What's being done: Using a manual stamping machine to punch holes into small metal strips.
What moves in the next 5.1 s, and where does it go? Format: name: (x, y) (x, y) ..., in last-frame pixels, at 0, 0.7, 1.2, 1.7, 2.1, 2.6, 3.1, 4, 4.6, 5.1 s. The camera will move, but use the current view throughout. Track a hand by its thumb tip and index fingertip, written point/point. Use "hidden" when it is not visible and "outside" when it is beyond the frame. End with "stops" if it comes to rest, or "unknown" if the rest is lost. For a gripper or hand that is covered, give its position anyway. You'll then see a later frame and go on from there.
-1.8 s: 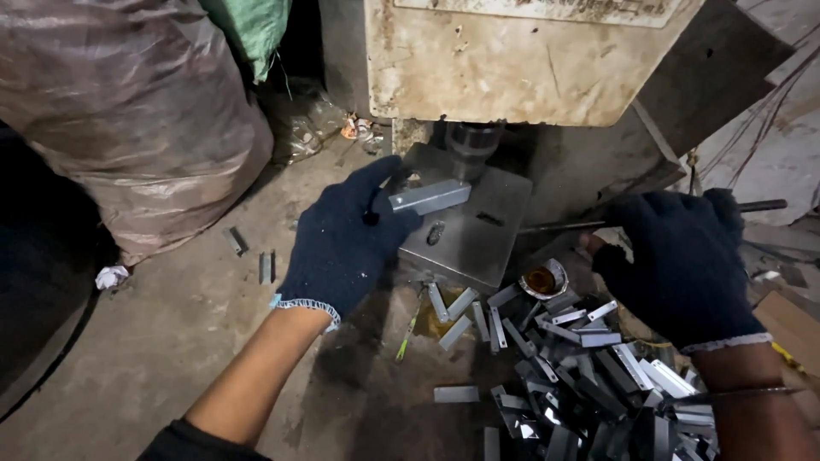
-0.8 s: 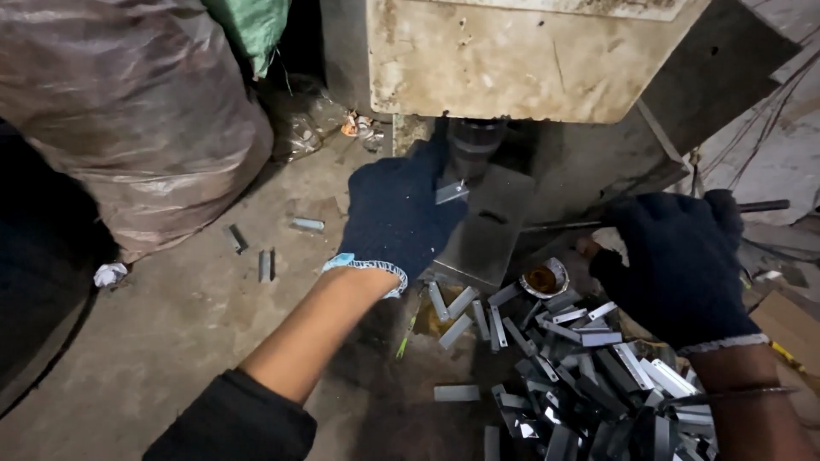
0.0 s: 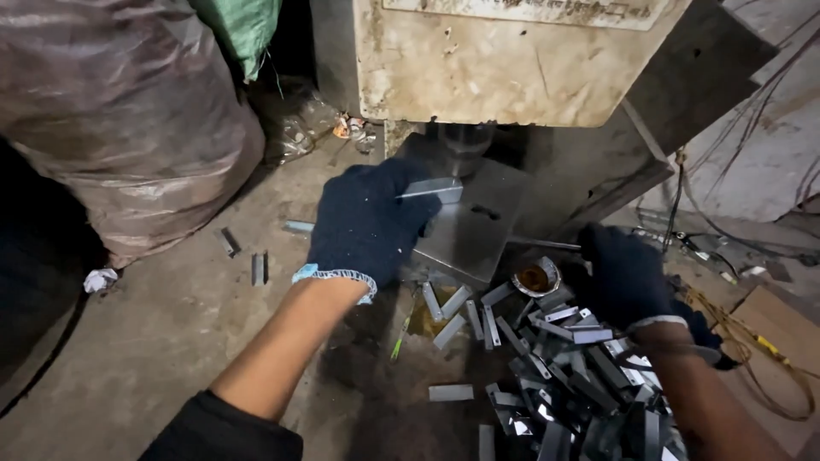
long dark metal machine lever: (605, 251) (561, 266) (641, 217) (638, 217) (638, 219) (615, 239) (600, 247) (562, 266) (636, 216) (636, 216)
small grey metal strip: (427, 192) (429, 191) (427, 193) (424, 198) (425, 225) (427, 202) (429, 198) (425, 191) (423, 197) (425, 214)
left hand: (434, 203)/(420, 182) (426, 200)/(423, 168) (424, 203)/(413, 172) (423, 212)/(419, 191) (426, 220)/(416, 202) (420, 217)/(414, 197) (417, 208)/(407, 192) (414, 198)/(403, 180) (408, 208)/(405, 187) (414, 220)/(409, 201)
right hand: (562, 268)/(581, 250) (534, 281)/(552, 259) (603, 247)/(600, 222) (595, 244)/(600, 226) (598, 246)/(598, 224) (576, 260)/(584, 246) (553, 269)/(577, 241) (538, 284)/(552, 259) (570, 266)/(571, 241) (467, 352)/(470, 328)

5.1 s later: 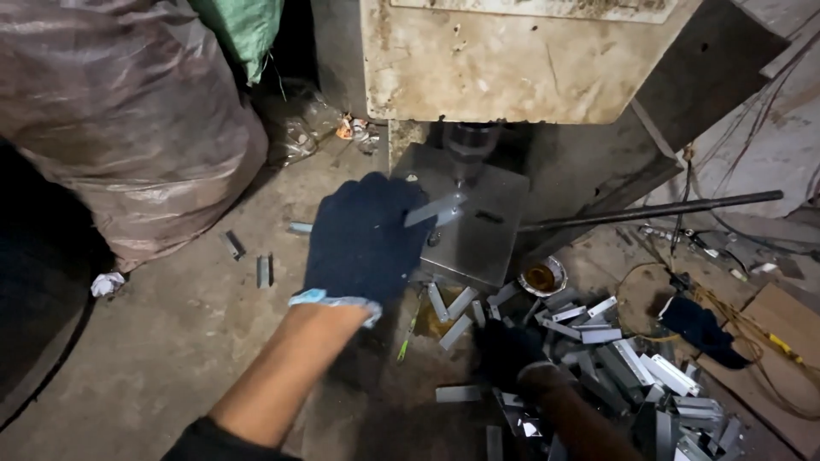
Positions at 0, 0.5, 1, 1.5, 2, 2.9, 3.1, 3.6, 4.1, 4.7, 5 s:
long dark metal machine lever: (651, 213) (651, 213) (651, 213) (657, 208) (626, 246) (583, 267) (601, 259) (660, 213) (651, 214) stops
small grey metal strip: (432, 211) (190, 246) (126, 309) stops
small grey metal strip: (455, 332) (450, 332) (457, 373) (428, 203) (433, 196) (445, 187) (444, 189) (441, 190) (436, 198) (436, 208) (439, 205)
left hand: (421, 218)/(415, 199) (323, 352)/(337, 336) (466, 370)/(463, 360) (431, 220)/(428, 191) (430, 205)/(424, 179) (438, 197)/(428, 179) (441, 199)/(430, 174) (439, 202)/(422, 179) (432, 213)/(420, 187) (426, 194)/(414, 190) (430, 218)/(427, 201)
right hand: (477, 350)/(479, 325) (462, 348)/(465, 347) (527, 311)/(522, 306) (608, 205)/(627, 191) (612, 235)/(619, 249) (580, 258)/(579, 267) (593, 255)/(598, 257) (623, 210)/(647, 228) (616, 213)/(642, 224) (609, 216)/(639, 229) (606, 217)/(635, 227)

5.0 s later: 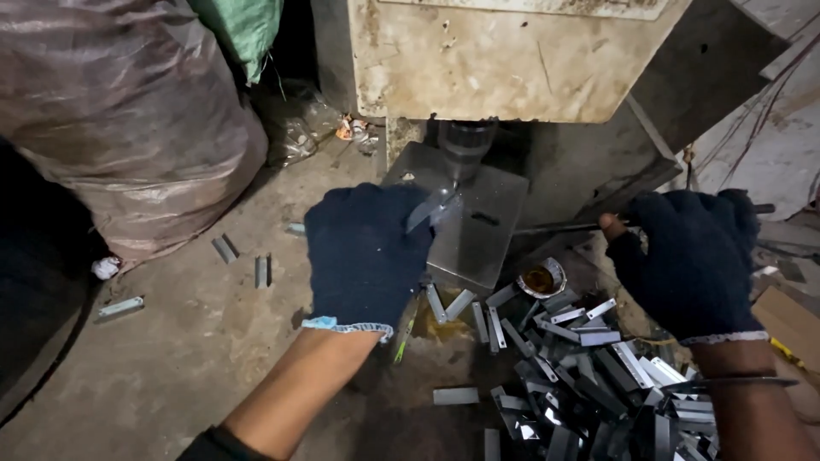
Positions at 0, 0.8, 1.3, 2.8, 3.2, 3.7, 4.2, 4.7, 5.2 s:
long dark metal machine lever: (644, 222) (639, 231) (620, 249) (656, 221) (654, 220) (650, 219) (652, 218) (616, 246) (586, 260)
small grey metal strip: (429, 210) (428, 207) (432, 196) (427, 198) (426, 205) (325, 170) (443, 205) (436, 196) (435, 188)
left hand: (426, 221)/(423, 204) (429, 222)/(425, 199) (425, 202)/(412, 184) (425, 206)/(410, 194) (416, 218)/(400, 205) (324, 168)/(327, 147) (447, 209)/(432, 204) (425, 208)/(426, 177) (411, 182)/(427, 153)
right hand: (604, 222)/(633, 232) (600, 249)/(608, 238) (570, 271)/(601, 245) (621, 249)/(634, 223) (617, 249)/(631, 218) (610, 243)/(628, 220) (607, 245)/(617, 217) (579, 263)/(594, 248) (558, 273)/(572, 251)

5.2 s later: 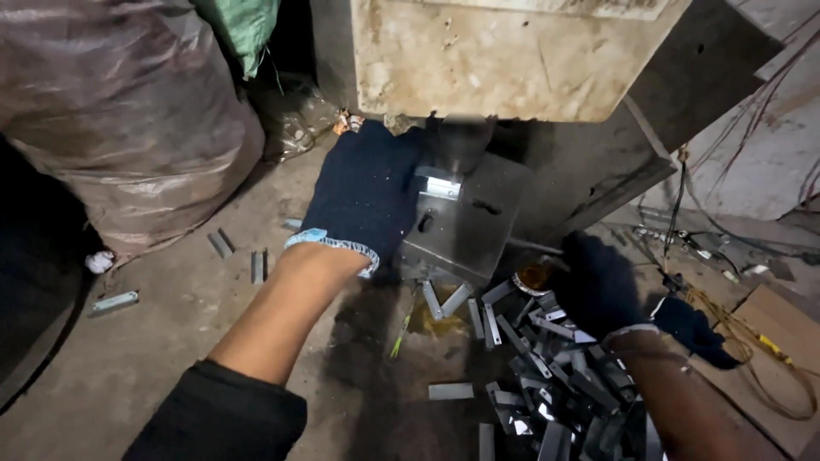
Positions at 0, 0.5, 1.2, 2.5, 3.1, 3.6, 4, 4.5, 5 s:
long dark metal machine lever: (577, 256) (571, 260) (641, 215) (608, 245) (585, 259) (593, 254) (639, 206) stops
small grey metal strip: (429, 182) (425, 183) (435, 196) (429, 194) (429, 187) (424, 187) (421, 189) (415, 193) (210, 198)
small grey metal strip: (450, 391) (450, 391) (450, 391) (450, 391) (450, 391) (450, 391) (450, 391) (446, 385) (442, 359)
left hand: (406, 176)/(422, 148) (410, 177)/(431, 148) (424, 215)/(424, 195) (427, 203)/(426, 188) (430, 199)/(421, 177) (424, 196)/(423, 164) (418, 200)/(412, 155) (415, 207)/(404, 171) (278, 236)/(222, 216)
right hand: (549, 269)/(563, 247) (549, 272)/(560, 248) (599, 241)/(607, 223) (590, 255)/(602, 248) (567, 271)/(573, 256) (575, 264)/(585, 259) (570, 274)/(576, 264) (458, 383)/(455, 361) (453, 381)/(461, 365)

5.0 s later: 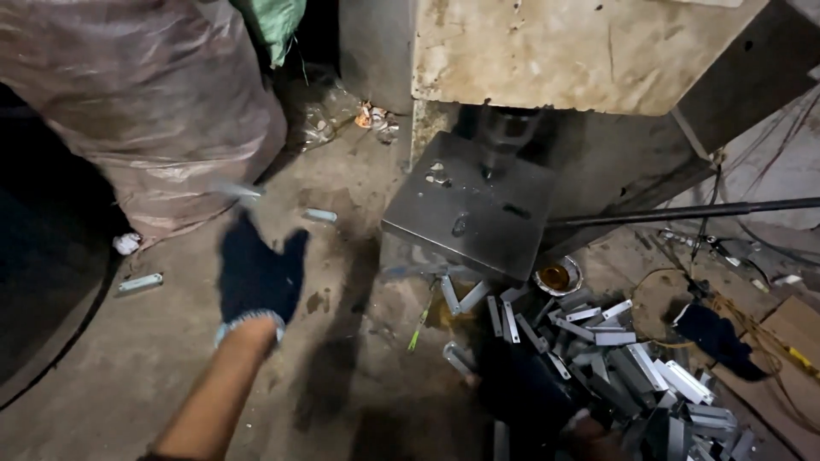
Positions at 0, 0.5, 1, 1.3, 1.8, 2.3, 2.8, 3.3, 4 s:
long dark metal machine lever: (685, 213) (685, 213) (679, 225) (648, 256) (627, 261) (597, 274) (691, 228) stops
small grey metal strip: (236, 190) (260, 217) stops
small grey metal strip: (461, 361) (494, 289) (458, 202) (463, 198) (467, 180) (465, 180) (469, 193) (467, 196) (466, 206)
left hand: (301, 230)/(246, 208) (476, 306)/(489, 288) (443, 207)/(440, 188) (448, 198)/(445, 177) (445, 172)/(442, 157) (447, 171)/(446, 150) (454, 196)/(470, 168) (447, 213)/(456, 197) (462, 222)/(451, 197)
right hand: (470, 384)/(478, 367) (506, 321)/(513, 285) (621, 256)/(647, 224) (615, 282)/(632, 251) (589, 281)/(613, 256) (570, 298)/(591, 269) (660, 255)/(666, 239) (642, 248)/(652, 230) (645, 251)/(649, 228)

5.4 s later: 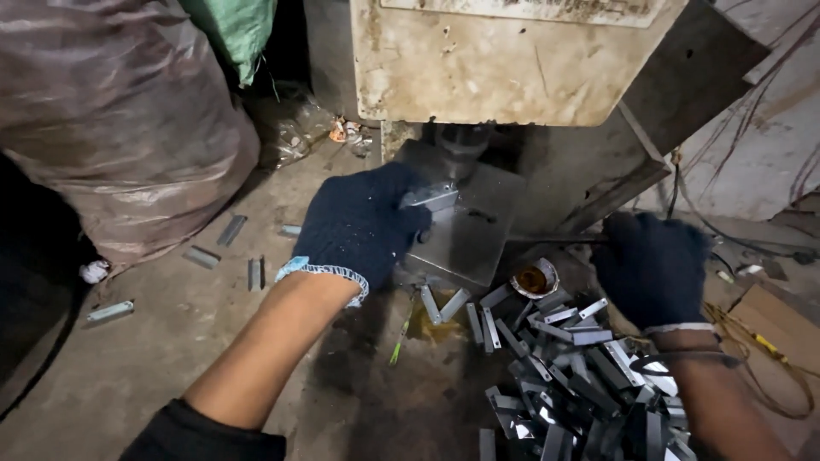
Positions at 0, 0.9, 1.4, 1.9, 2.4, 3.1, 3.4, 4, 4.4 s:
long dark metal machine lever: (620, 239) (590, 256) (561, 270) (625, 233) (633, 222) (631, 223) (625, 228) (610, 243) (610, 240)
small grey metal strip: (428, 202) (429, 190) (426, 194) (422, 196) (419, 200) (407, 202) (430, 200) stops
left hand: (424, 215)/(416, 190) (430, 204)/(423, 182) (422, 208)/(416, 183) (418, 208)/(411, 171) (410, 217)/(395, 174) (420, 203)/(394, 149) (450, 207)/(434, 160) (435, 213)/(426, 175) (437, 209)/(432, 165)
right hand: (597, 249)/(610, 238) (567, 265)/(577, 257) (546, 284)/(550, 262) (606, 253)/(622, 244) (617, 245)/(631, 229) (613, 247)/(627, 231) (610, 250)/(624, 235) (596, 259)/(605, 250) (593, 255)/(604, 246)

